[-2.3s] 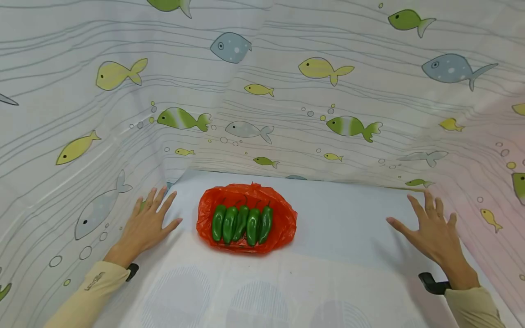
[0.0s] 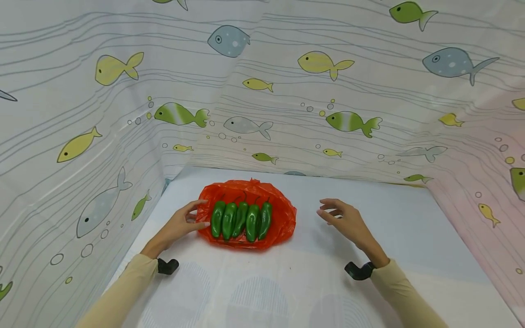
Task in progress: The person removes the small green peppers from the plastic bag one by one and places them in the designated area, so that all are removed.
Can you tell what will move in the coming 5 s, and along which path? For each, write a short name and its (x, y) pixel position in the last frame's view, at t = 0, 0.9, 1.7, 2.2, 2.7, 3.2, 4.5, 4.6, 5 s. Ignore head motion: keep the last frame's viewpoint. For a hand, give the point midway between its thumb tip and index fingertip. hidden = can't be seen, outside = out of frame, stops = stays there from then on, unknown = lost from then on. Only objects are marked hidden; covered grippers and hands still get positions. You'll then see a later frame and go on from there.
right hand: (315, 208) (276, 210) (263, 211) (259, 211) (256, 211) (254, 212) (254, 214) (255, 214) (264, 209)

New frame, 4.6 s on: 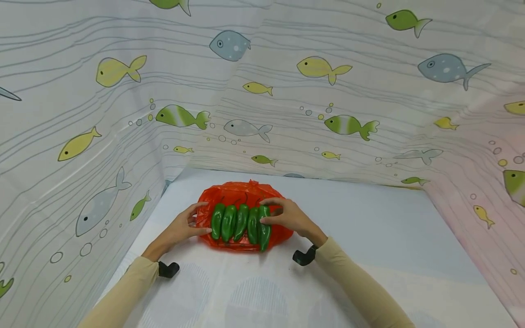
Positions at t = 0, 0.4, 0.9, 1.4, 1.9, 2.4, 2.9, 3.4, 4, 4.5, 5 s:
small green pepper: (264, 228) (271, 223) (283, 217) (294, 212) (304, 207) (314, 205) (318, 203) stops
right hand: (255, 214) (263, 210) (276, 203) (287, 199) (299, 194) (308, 193) (312, 191) (313, 190) stops

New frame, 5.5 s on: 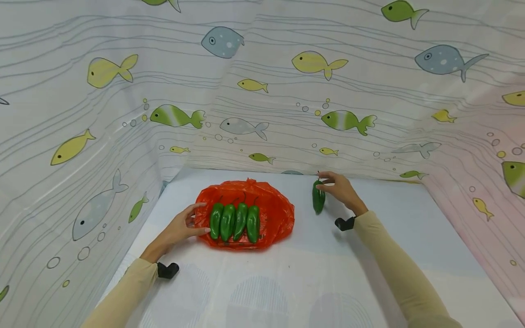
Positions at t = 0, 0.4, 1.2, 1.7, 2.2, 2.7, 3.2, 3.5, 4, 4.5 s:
right hand: (313, 181) (306, 182) (285, 193) (269, 203) (259, 209) (255, 209) (251, 212) (248, 212) stops

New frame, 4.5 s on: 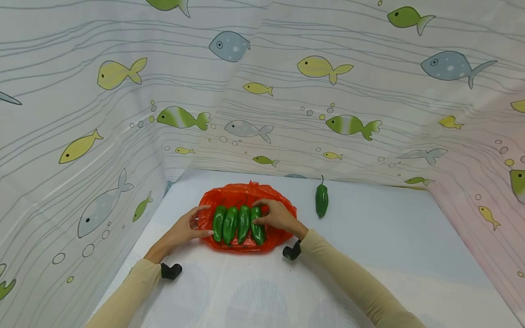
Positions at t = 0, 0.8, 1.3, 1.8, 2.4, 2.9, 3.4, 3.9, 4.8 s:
small green pepper: (257, 226) (257, 224) (259, 228) (268, 224) (280, 217) (287, 211) (297, 209) (308, 208) (328, 209)
right hand: (248, 214) (248, 212) (249, 215) (259, 211) (272, 203) (280, 198) (290, 196) (302, 195) (324, 196)

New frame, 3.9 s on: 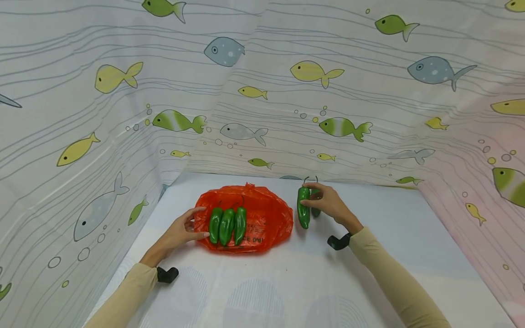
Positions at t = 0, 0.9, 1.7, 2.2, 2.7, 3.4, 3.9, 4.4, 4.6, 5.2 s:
small green pepper: (304, 208) (323, 209) (333, 209) (333, 208) (332, 207) (330, 206) stops
right hand: (297, 195) (319, 196) (329, 196) (329, 195) (328, 196) (328, 195) (327, 193) (329, 190) (325, 189) (311, 190)

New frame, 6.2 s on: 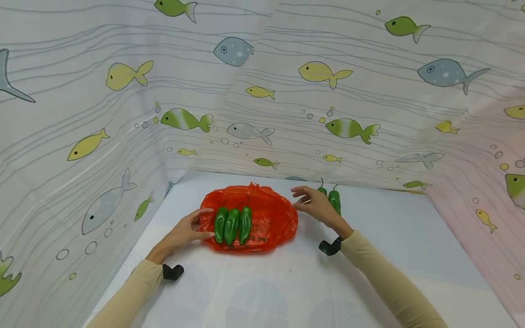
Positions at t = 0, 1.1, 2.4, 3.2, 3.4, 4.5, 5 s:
small green pepper: (245, 225) (245, 225) (245, 228) (247, 227) (248, 227) (262, 222) (270, 219)
right hand: (287, 200) (244, 212) (236, 217) (238, 214) (239, 213) (254, 209) (263, 206)

